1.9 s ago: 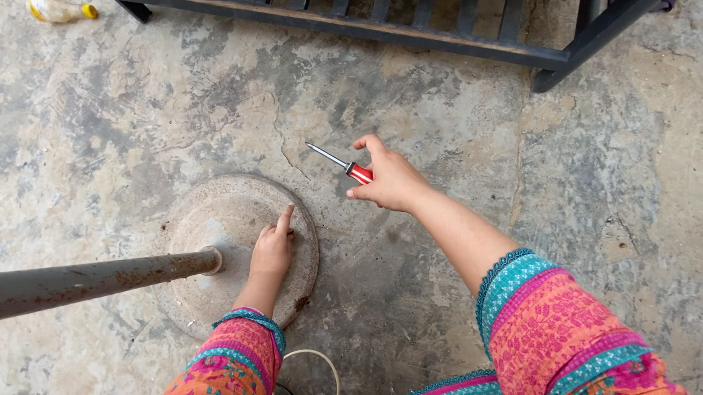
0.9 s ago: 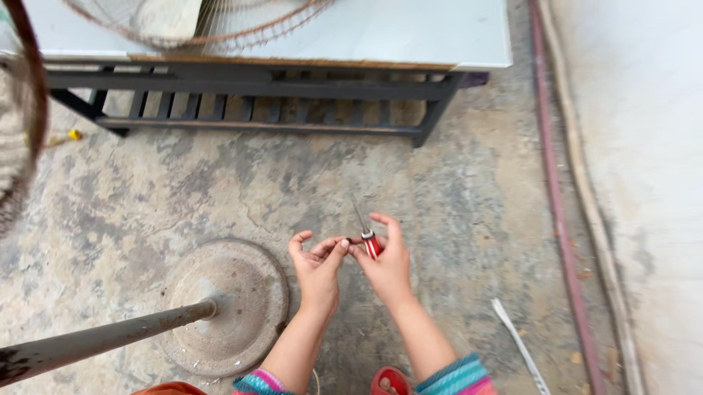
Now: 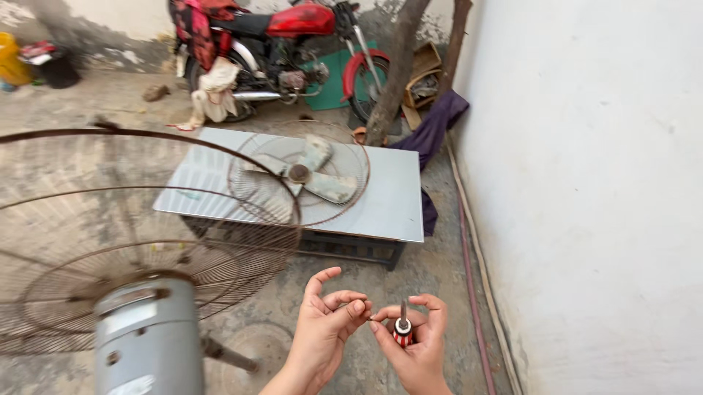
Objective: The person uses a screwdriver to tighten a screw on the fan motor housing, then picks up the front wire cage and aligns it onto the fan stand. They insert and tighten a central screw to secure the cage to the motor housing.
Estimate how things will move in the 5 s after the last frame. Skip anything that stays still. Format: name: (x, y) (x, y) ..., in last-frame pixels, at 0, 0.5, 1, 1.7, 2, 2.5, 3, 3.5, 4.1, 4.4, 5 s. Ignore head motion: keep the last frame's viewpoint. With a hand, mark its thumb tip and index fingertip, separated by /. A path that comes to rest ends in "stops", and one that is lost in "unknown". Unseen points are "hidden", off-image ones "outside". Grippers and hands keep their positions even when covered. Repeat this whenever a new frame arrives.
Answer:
red-handled screwdriver: (403, 326) (301, 343) (222, 340) (265, 320) (302, 295) (305, 270) (203, 170) (184, 152) (203, 167) stops
small dark screw: (368, 311) (266, 332) (184, 334) (232, 332) (275, 323) (282, 299) (196, 317) (177, 309) (183, 277) hidden hidden
rusty rear wire fan cage: (137, 247) (137, 247) (137, 247) (137, 247) (137, 247) (137, 247) (137, 247) (99, 221) (108, 206) (112, 197) (113, 188)
left hand: (358, 301)/(340, 271) (245, 333)/(243, 299) (166, 333)/(155, 289) (230, 343)/(191, 320) (268, 336)/(232, 316) (285, 308)/(244, 287) (197, 326)/(142, 328) (176, 317)/(134, 313) (185, 290)/(152, 272) (182, 286)/(135, 270) (184, 279)/(93, 292)
right hand: (377, 326)/(410, 300) (276, 343)/(305, 307) (192, 347)/(233, 307) (246, 336)/(261, 292) (285, 321)/(292, 276) (291, 297)/(293, 259) (211, 180)/(192, 131) (179, 169)/(180, 120) (201, 183)/(198, 127) (208, 181)/(200, 122) (211, 181)/(196, 121)

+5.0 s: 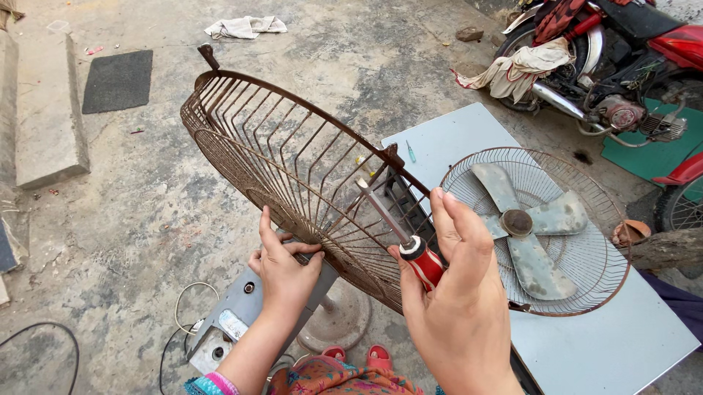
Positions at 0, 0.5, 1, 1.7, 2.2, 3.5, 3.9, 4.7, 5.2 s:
rusty rear wire fan cage: (319, 200) (318, 197) (316, 196) (308, 191) (310, 188) (315, 188) (322, 193) (326, 195) (328, 197)
left hand: (320, 251)/(264, 209) (318, 250)/(266, 205) (319, 251)/(267, 206) (317, 249)/(268, 207) (318, 251)/(282, 210) (321, 248)/(271, 210) stops
right hand: (404, 258)/(455, 203) (406, 260)/(458, 206) (411, 267)/(454, 203) (407, 273)/(451, 204) (408, 269)/(448, 200) (407, 266)/(450, 200) (406, 258)/(456, 201) (400, 255)/(456, 200) (401, 254)/(457, 200)

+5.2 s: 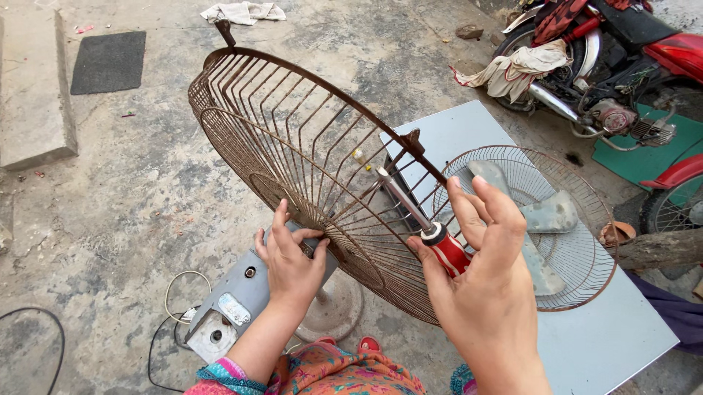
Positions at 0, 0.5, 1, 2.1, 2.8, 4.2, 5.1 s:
red-handled screwdriver: (433, 234) (436, 231) (441, 229) (362, 275) (345, 263) hidden (328, 245)
left hand: (324, 240)/(281, 201) (325, 239)/(280, 200) (325, 240)/(280, 203) (327, 243)/(277, 203) (324, 243)/(279, 207) (323, 254)/(274, 204) (313, 265)/(268, 209)
right hand: (419, 242)/(482, 188) (418, 239)/(487, 180) (419, 236)/(492, 176) (377, 304)/(402, 269) (357, 286)/(369, 245) (352, 282)/(333, 252) (330, 275)/(335, 234)

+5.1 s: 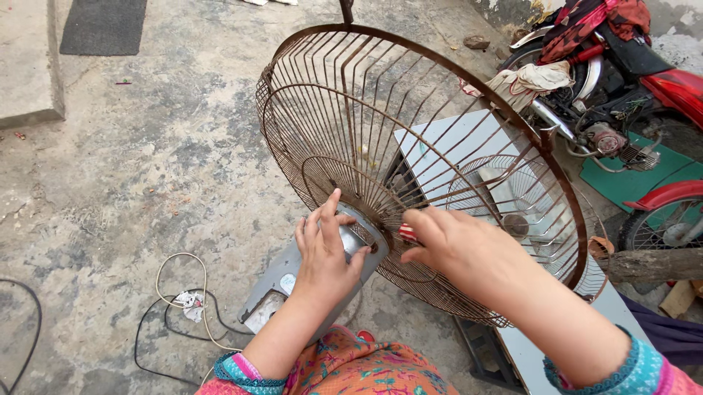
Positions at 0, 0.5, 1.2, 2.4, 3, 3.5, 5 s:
right hand: (406, 261)/(412, 221) (418, 248)/(405, 214) (414, 248)/(400, 217) (417, 255)/(391, 224) (436, 258)/(417, 226) (431, 255)/(424, 226) (412, 249)/(388, 202)

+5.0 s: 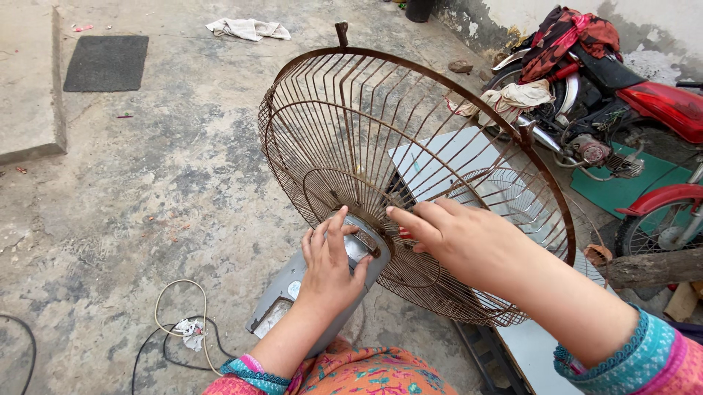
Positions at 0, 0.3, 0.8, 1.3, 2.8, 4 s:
right hand: (417, 253)/(393, 209) (421, 253)/(397, 215) (427, 250)/(419, 212) (426, 249)/(424, 210) (418, 254)/(401, 216) (416, 246)/(402, 211)

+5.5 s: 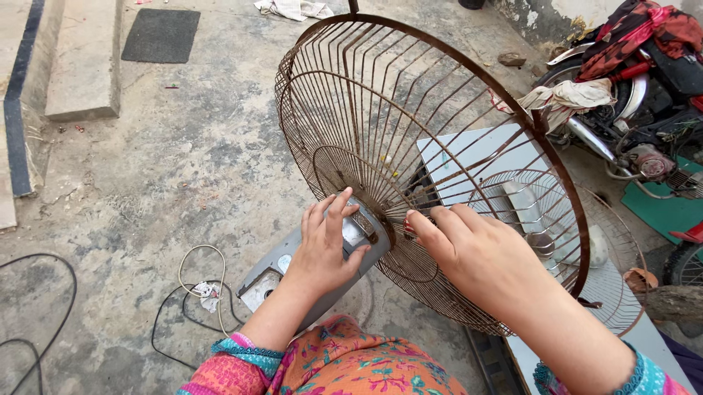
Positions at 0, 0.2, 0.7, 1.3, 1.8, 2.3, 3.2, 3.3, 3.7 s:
right hand: (426, 247)/(417, 212) (423, 250)/(418, 214) (423, 247)/(419, 209) (433, 247)/(404, 204) (442, 247)/(397, 208) (438, 246)/(396, 210) (436, 241)/(387, 208) (436, 243)/(386, 212) (430, 238)/(394, 199)

